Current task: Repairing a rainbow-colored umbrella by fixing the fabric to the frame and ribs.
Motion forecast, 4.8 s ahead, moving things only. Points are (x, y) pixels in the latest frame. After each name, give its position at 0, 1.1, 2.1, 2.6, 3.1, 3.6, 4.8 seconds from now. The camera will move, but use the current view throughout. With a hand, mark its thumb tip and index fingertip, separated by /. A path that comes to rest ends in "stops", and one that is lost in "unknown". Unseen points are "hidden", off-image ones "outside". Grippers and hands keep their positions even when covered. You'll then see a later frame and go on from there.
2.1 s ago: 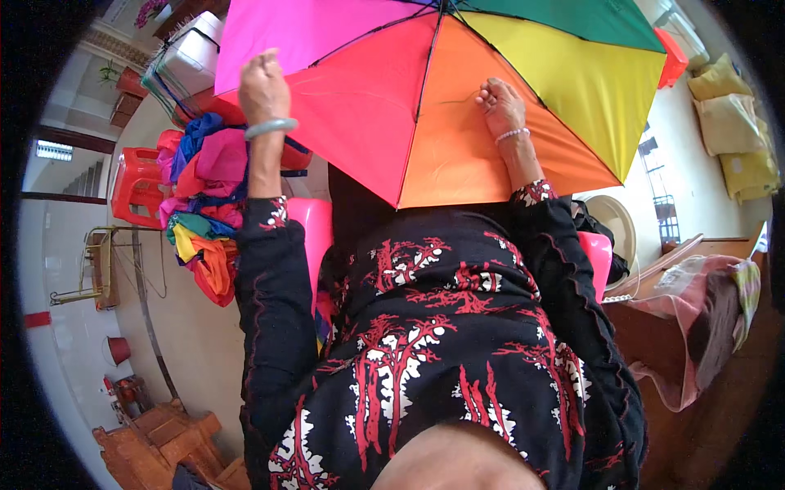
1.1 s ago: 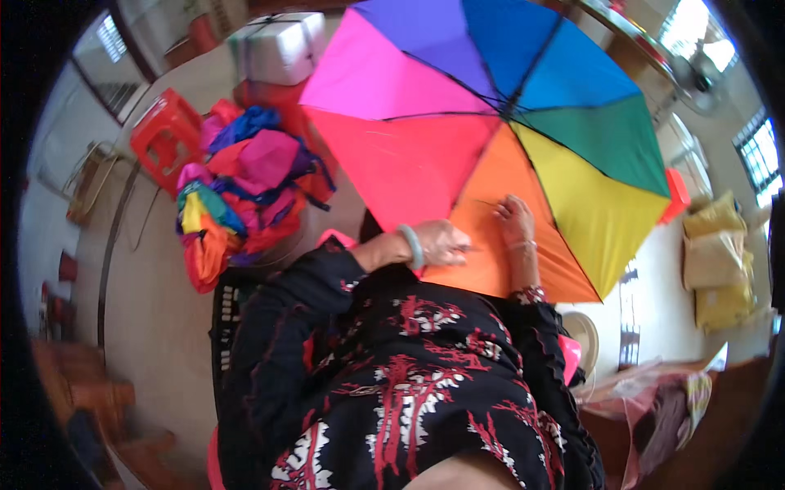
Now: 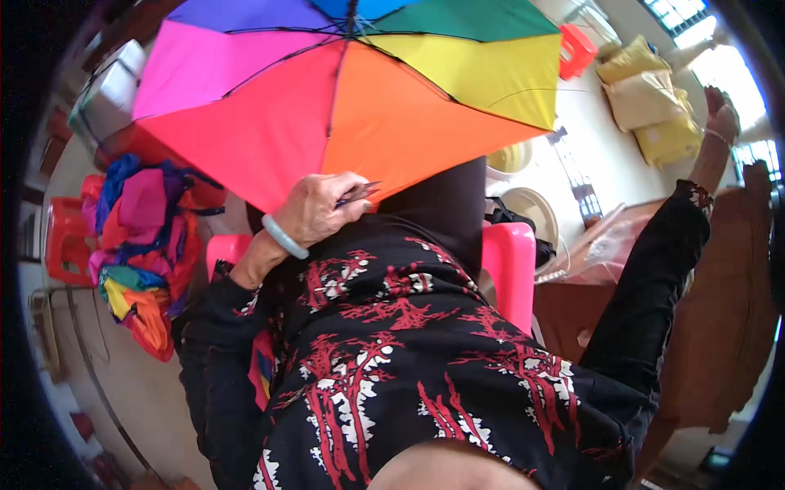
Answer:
rainbow umbrella: (348, 67) (401, 76) (369, 82) (374, 78) (349, 60) (347, 32) (331, 35)
blue-handled thread snips: (356, 194) (352, 204) (306, 162) (317, 170) (299, 153) (293, 96) (71, 129)
short green thread: (540, 91) hidden hidden (463, 184) (463, 184) hidden hidden
left hand: (363, 207)/(361, 188) (371, 224)/(365, 199) (331, 163)/(326, 161) (336, 173)/(331, 170) (320, 154)/(318, 159) (317, 96)/(325, 104) (76, 117)/(78, 120)
right hand: (717, 89)/(711, 82) (682, 130)/(678, 127) (419, 184)/(418, 179) (355, 212)/(353, 205) (357, 214)/(346, 201) (354, 212)/(347, 199) (351, 129)/(342, 123)

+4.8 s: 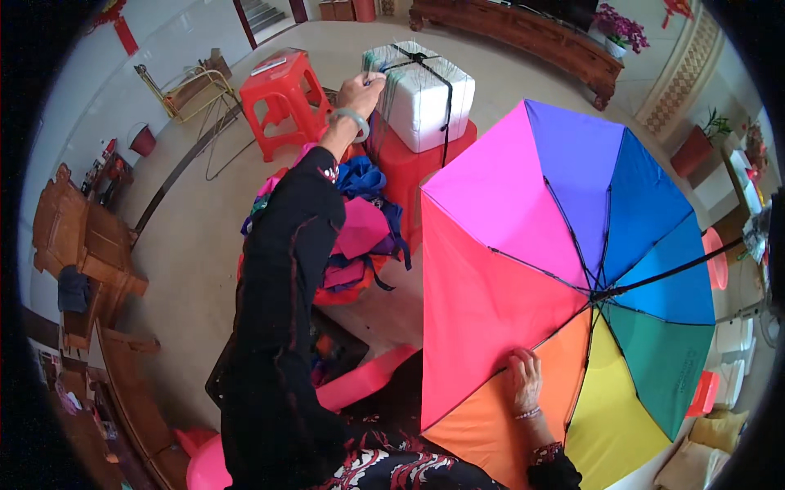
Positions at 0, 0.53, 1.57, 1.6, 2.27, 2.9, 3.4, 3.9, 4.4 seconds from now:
rainbow umbrella: (577, 294) (575, 290) (575, 290) (575, 290) (548, 368) stops
blue-handled thread snips: (367, 78) (398, 58) (355, 66) (357, 65) (487, 230) (522, 336) (426, 254) (379, 283) (397, 326)
needle with long green thread: hidden hidden hidden hidden (528, 247) (547, 356) (493, 364) (484, 352) (481, 341)
left hand: (380, 78)/(378, 79) (402, 63)/(393, 65) (366, 59)/(365, 61) (359, 62)/(360, 66) (517, 211)/(515, 230) (546, 333)/(538, 356) (450, 267)/(450, 259) (401, 307)/(402, 301) (414, 345)/(414, 339)
right hand: (513, 366)/(514, 358) (511, 369)/(512, 360) (510, 367)/(512, 357) (510, 367)/(512, 357) (555, 317)/(562, 310) (575, 349)/(578, 344) (640, 339)/(636, 332) (626, 329)/(620, 321) (621, 324)/(614, 319)

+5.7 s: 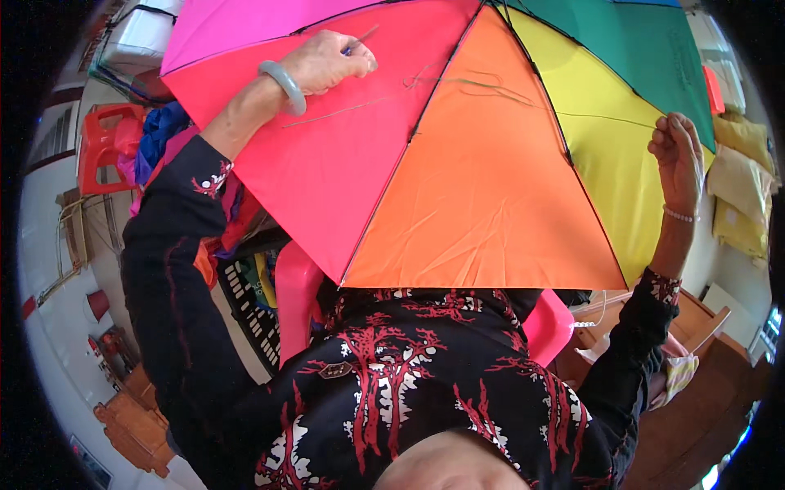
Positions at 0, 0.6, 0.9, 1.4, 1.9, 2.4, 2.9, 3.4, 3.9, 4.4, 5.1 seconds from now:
blue-handled thread snips: (357, 43) (322, 4) (252, 6) (471, 62) outside (203, 21) (465, 90) (422, 72) (401, 47) (377, 67) (451, 33)
needle with long green thread: (485, 88) (503, 93) (486, 89) (502, 94) (511, 96) (458, 93) (500, 100) (509, 110) (496, 105) (496, 103) (527, 190)
left hand: (374, 63)/(366, 65) (349, 19)/(346, 21) (265, 11)/(257, 4) (452, 59)/(460, 55) (354, 10)/(346, 12) (211, 22)/(204, 9) (452, 91)/(448, 81) (423, 82)/(416, 80) (405, 58)/(402, 55) (380, 84)/(370, 79) (439, 47)/(427, 46)
right hand: (677, 126)/(669, 117) (674, 134)/(668, 128) (669, 134)/(662, 128) (657, 134)/(650, 128) (674, 149)/(668, 142) (696, 163)/(691, 154) (700, 159)/(694, 149) (693, 175)/(689, 166) (704, 188)/(701, 178) (697, 173)/(693, 164) (687, 161)/(682, 148)

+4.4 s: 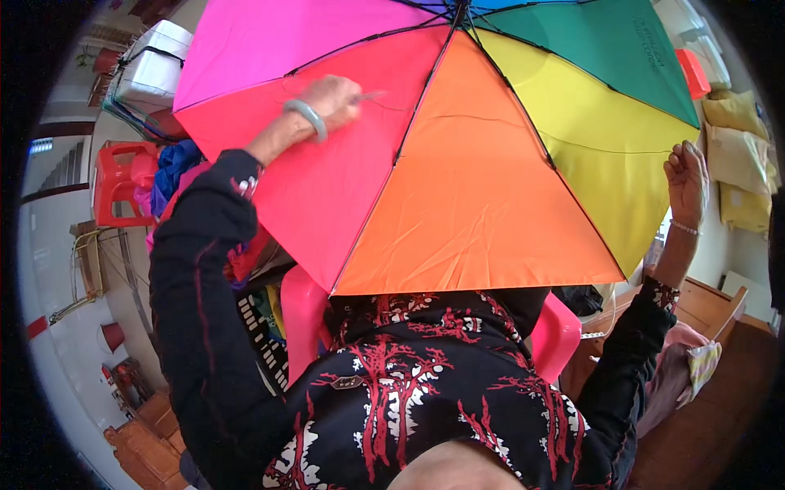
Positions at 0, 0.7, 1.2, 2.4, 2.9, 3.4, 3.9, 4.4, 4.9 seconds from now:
rainbow umbrella: (442, 98) (442, 98) (454, 82) (504, 95) (481, 86) (477, 82) (488, 83) (490, 84) (494, 87)
blue-handled thread snips: (365, 97) (431, 57) (449, 54) (434, 47) (437, 55) (438, 51) (429, 45) stops
needle with long green thread: (485, 120) (522, 200) (538, 193) (500, 220) (492, 201) (499, 192) stops
left hand: (370, 113)/(360, 109) (422, 72)/(411, 73) (441, 69)/(433, 65) (439, 58)/(438, 54) (440, 62)/(443, 56) (440, 57)/(437, 54) stops
right hand: (689, 153)/(684, 144) (676, 141)/(668, 130) (580, 91)/(578, 97) (468, 66)/(467, 68) (459, 63)/(457, 66) (478, 65)/(479, 66) stops

